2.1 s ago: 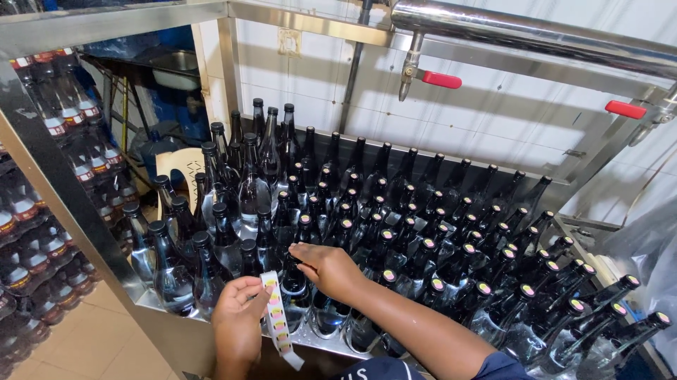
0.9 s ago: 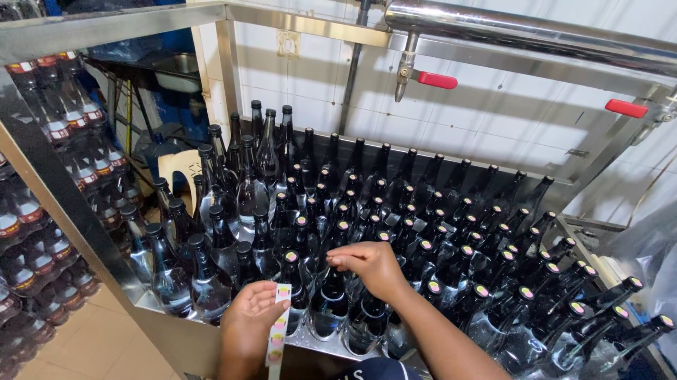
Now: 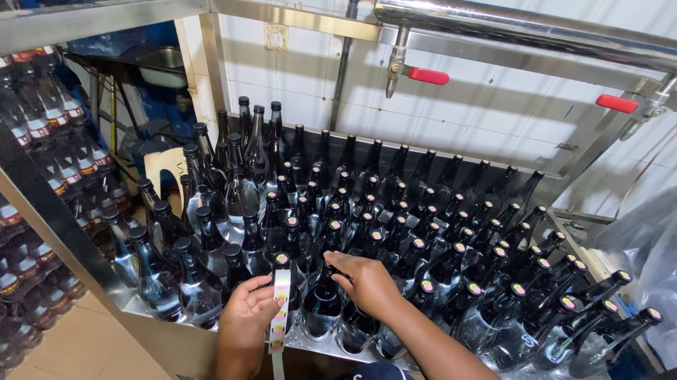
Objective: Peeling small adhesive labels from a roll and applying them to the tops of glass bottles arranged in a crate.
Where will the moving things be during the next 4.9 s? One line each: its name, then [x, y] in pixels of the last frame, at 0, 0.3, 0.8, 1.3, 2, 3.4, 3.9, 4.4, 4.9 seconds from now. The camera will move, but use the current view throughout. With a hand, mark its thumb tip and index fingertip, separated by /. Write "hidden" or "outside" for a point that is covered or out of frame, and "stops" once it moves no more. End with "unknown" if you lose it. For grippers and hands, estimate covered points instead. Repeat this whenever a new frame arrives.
white strip of round labels: [279, 317] [278, 323] [291, 310] [300, 316] [219, 276] [198, 286] [194, 259] [155, 253] [158, 256]
round pink and yellow sticker: hidden hidden hidden hidden hidden hidden [200, 239] [212, 225] [221, 215]
left hand: [280, 299]/[270, 279] [276, 302]/[266, 284] [291, 295]/[278, 279] [299, 293]/[295, 288] [216, 292]/[222, 286] [206, 268]/[215, 268] [191, 269]/[200, 266] [146, 240]/[164, 245] [146, 237]/[164, 251]
right hand: [333, 280]/[325, 256] [337, 277]/[326, 260] [344, 280]/[331, 254] [305, 310]/[299, 281] [237, 255]/[230, 265] [186, 273]/[189, 254] [208, 235]/[202, 242] [236, 244]/[220, 207] [240, 249]/[225, 214]

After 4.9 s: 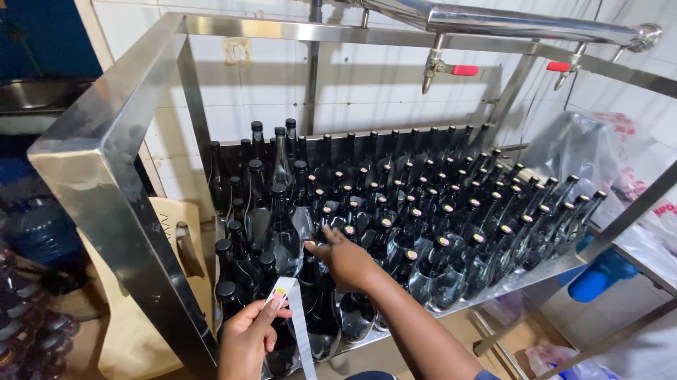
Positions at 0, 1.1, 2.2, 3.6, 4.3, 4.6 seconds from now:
white strip of round labels: [293, 308] [320, 312] [313, 305] [295, 315] [245, 312] [242, 313]
left hand: [275, 296]/[290, 303] [321, 308]/[326, 316] [323, 312]/[325, 316] [296, 317]/[298, 313] [248, 324]/[247, 322] [245, 327]/[245, 322]
right hand: [346, 268]/[306, 243] [365, 278]/[365, 251] [336, 300]/[330, 306] [304, 318]/[303, 309] [273, 279]/[273, 288] [273, 289]/[267, 273]

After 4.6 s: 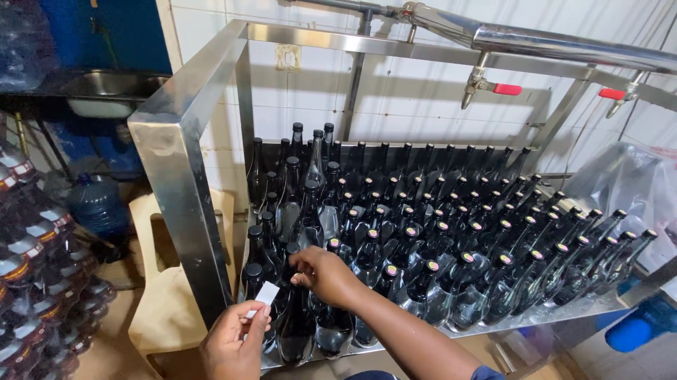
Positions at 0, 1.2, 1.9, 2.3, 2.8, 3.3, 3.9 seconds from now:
white strip of round labels: [264, 297] [461, 321] outside outside outside hidden hidden
left hand: [265, 309]/[265, 305] [461, 278]/[462, 295] outside outside outside outside outside
right hand: [295, 281]/[291, 265] [474, 324]/[473, 301] outside outside outside outside outside

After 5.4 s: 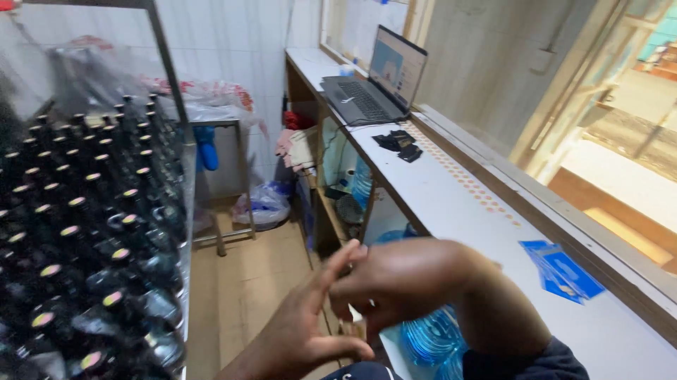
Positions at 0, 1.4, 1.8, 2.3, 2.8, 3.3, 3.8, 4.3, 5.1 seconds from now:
white strip of round labels: [354, 325] [175, 364] outside outside outside outside [197, 379] [216, 373] outside
left hand: [372, 353]/[354, 240] outside outside outside outside outside outside outside outside
right hand: [364, 348]/[358, 317] [156, 355]/[156, 366] [53, 362]/outside [99, 351]/outside [53, 350]/[17, 365] outside outside outside outside

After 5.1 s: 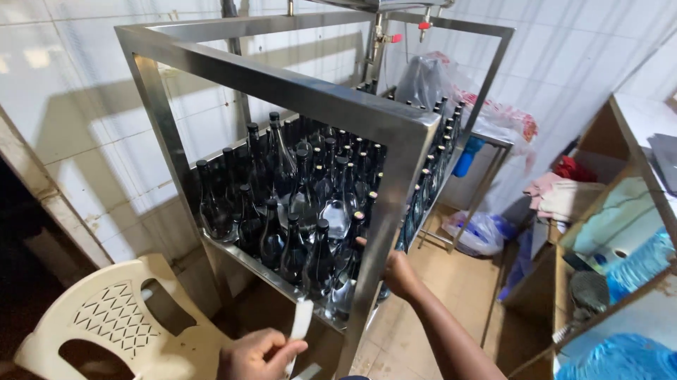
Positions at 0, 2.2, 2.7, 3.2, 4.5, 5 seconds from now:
white strip of round labels: [300, 325] hidden hidden [15, 321] [187, 215] [191, 206]
right hand: [374, 271]/[358, 240] [340, 250]/[338, 225] [310, 235]/[322, 215] [196, 242]/[196, 242] [209, 176]/[210, 171] [207, 182]/[207, 170]

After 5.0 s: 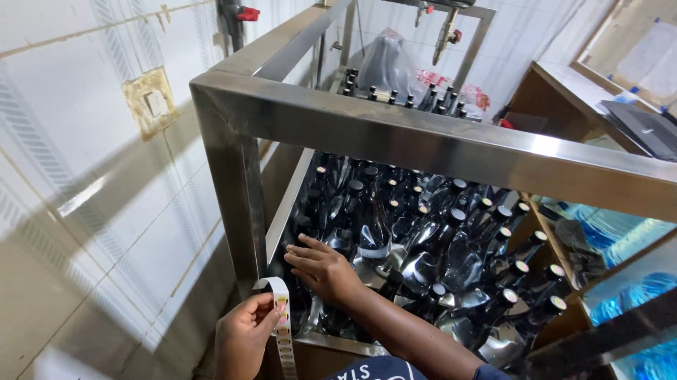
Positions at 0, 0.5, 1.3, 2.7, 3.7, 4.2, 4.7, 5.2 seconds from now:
white strip of round labels: [282, 317] [294, 311] [294, 291] [285, 313] [291, 291] [283, 290] [285, 288] [304, 307]
round pink and yellow sticker: hidden hidden [311, 248] [305, 220] stops
left hand: [283, 307]/[284, 298] [294, 290]/[298, 285] [298, 298]/[296, 298] [293, 289]/[300, 293] [293, 306]/[291, 298] [286, 305]/[286, 298] [290, 302]/[289, 298] [310, 296]/[313, 302]
right hand: [292, 273]/[286, 256] [294, 295]/[291, 279] [315, 240]/[308, 248] [288, 302]/[281, 276] [320, 216]/[312, 181] [317, 221]/[321, 184] [326, 211]/[319, 187] [304, 303]/[302, 274]

